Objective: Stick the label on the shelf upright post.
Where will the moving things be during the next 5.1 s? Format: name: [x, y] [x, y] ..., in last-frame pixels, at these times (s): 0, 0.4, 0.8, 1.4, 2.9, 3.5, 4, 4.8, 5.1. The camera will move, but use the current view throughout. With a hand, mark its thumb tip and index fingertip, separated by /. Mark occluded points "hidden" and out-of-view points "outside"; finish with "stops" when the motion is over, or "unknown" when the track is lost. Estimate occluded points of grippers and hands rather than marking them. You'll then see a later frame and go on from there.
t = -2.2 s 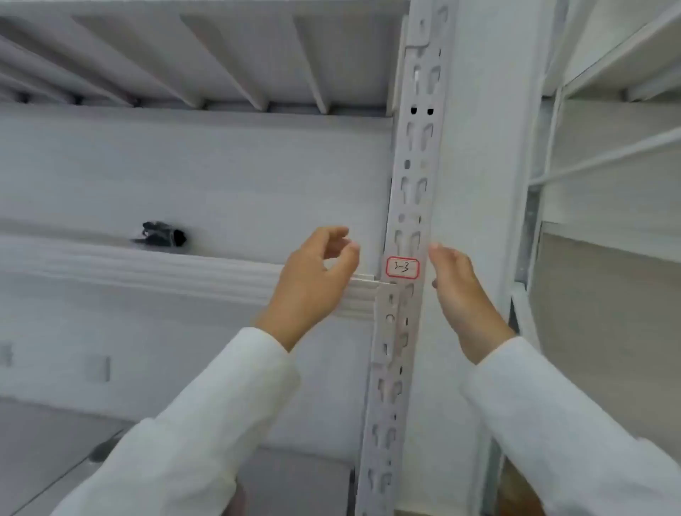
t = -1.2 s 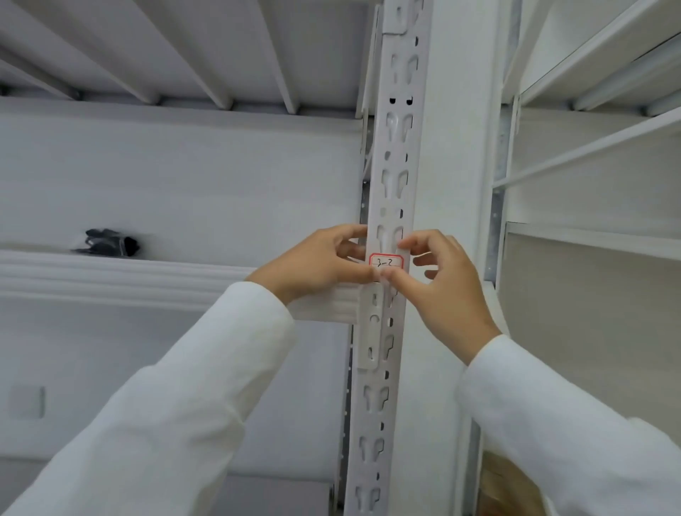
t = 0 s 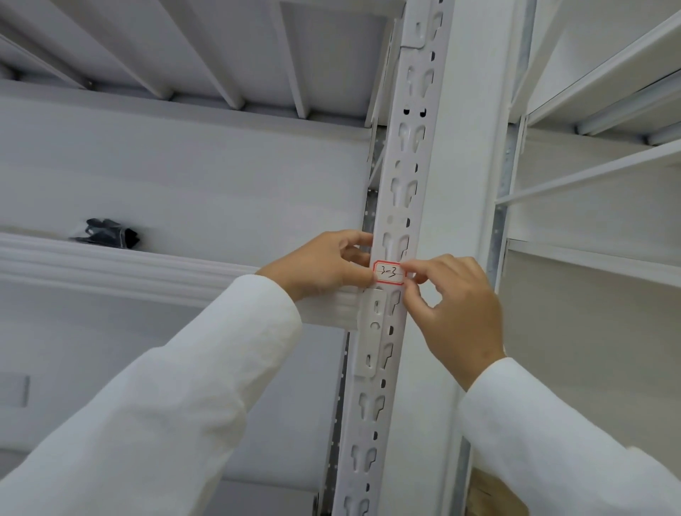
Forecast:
right hand: [410, 273]/[402, 268] [406, 274]/[398, 267] [403, 266]/[403, 262] [402, 269]/[403, 273] [409, 262]/[408, 269] [402, 265]/[403, 271] [403, 259]/[410, 263] [405, 260]/[408, 267] [408, 259]/[408, 265]

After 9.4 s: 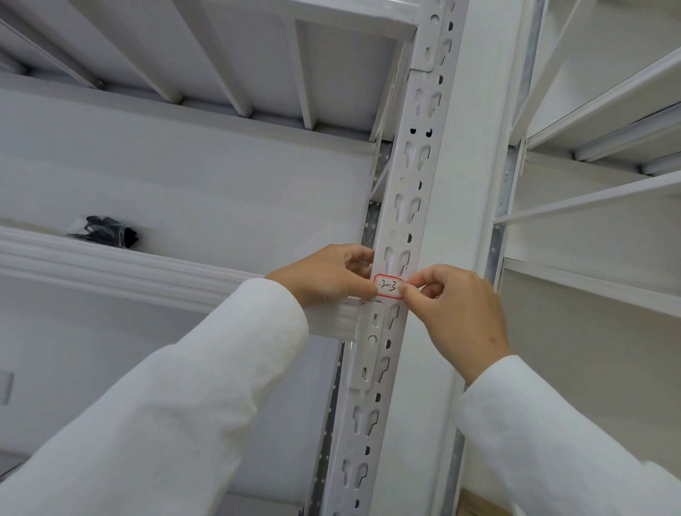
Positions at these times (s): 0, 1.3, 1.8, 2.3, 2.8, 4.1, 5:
right hand: [401, 278]/[403, 288] [403, 278]/[403, 289] [405, 281]/[401, 293] [406, 291]/[403, 296] [403, 292]/[402, 303] [411, 288]/[412, 283] [400, 285]/[402, 288]

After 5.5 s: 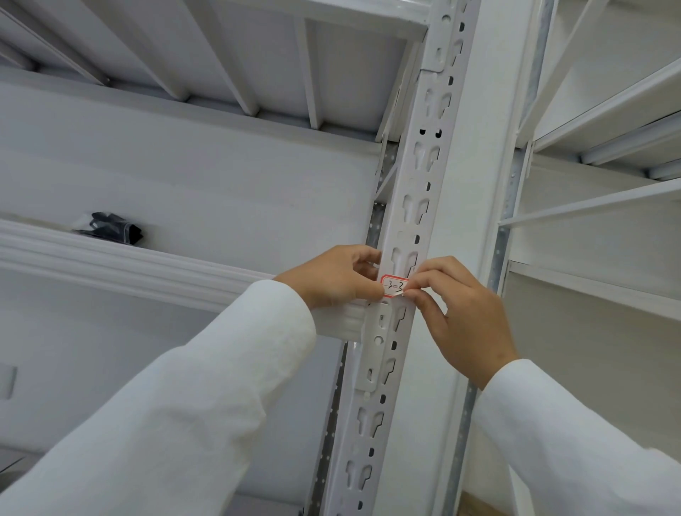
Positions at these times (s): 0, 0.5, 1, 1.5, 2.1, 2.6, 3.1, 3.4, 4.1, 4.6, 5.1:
left hand: [382, 295]/[395, 266] [385, 295]/[396, 265] [385, 293]/[399, 267] [388, 294]/[399, 267] [374, 273]/[399, 268] [376, 273]/[399, 267] [382, 279]/[403, 273] [380, 279]/[403, 272] [375, 266]/[387, 275] [378, 271]/[391, 271] [376, 279]/[397, 269]
right hand: [408, 284]/[407, 289] [409, 286]/[408, 290] [403, 299]/[411, 281] [398, 279]/[407, 286] [398, 280]/[405, 286] [388, 296]/[398, 287] [392, 283]/[401, 285] [393, 279]/[403, 290] [389, 285]/[399, 289] [385, 279]/[395, 288] [392, 280]/[402, 294]

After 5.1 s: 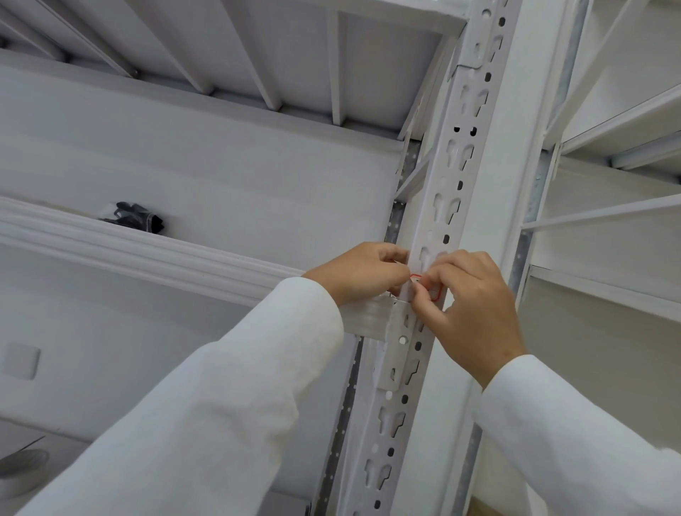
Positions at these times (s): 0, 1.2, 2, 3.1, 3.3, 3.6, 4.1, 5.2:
left hand: [402, 278]/[424, 269] [396, 278]/[422, 265] [396, 277]/[422, 266] [418, 280]/[423, 268] [418, 277]/[424, 269] [414, 280]/[425, 267] stops
right hand: [419, 280]/[430, 294] [423, 283]/[430, 296] [416, 273]/[425, 283] [423, 283]/[429, 284] [435, 276]/[421, 265] [433, 276]/[425, 277] [430, 276]/[426, 277] [437, 277]/[429, 276]

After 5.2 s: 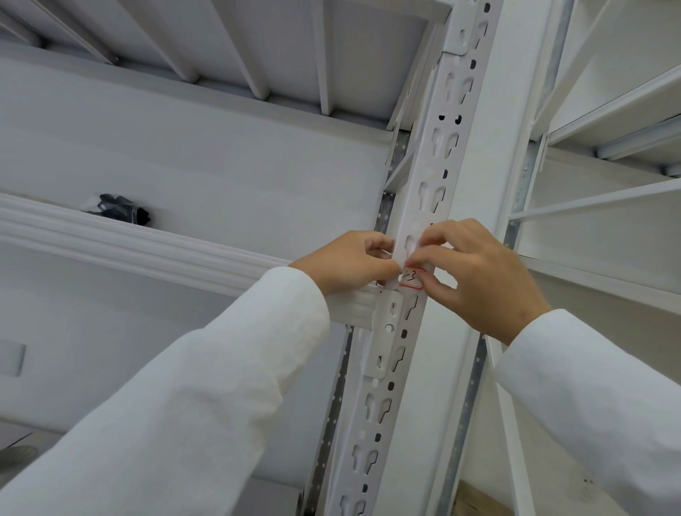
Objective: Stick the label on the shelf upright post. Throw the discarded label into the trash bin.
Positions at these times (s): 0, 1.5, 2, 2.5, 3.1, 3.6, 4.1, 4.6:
small red-bordered white label: [411, 278] [362, 313] [170, 421] outside outside outside stops
left hand: [398, 268]/[412, 255] [354, 294]/[355, 299] [159, 412]/[160, 408] [99, 512]/outside outside outside [114, 510]/outside [117, 509]/outside
right hand: [422, 266]/[415, 264] [377, 305]/[369, 313] [184, 407]/[173, 418] [163, 486]/[157, 492] [171, 506]/[181, 491] outside outside outside

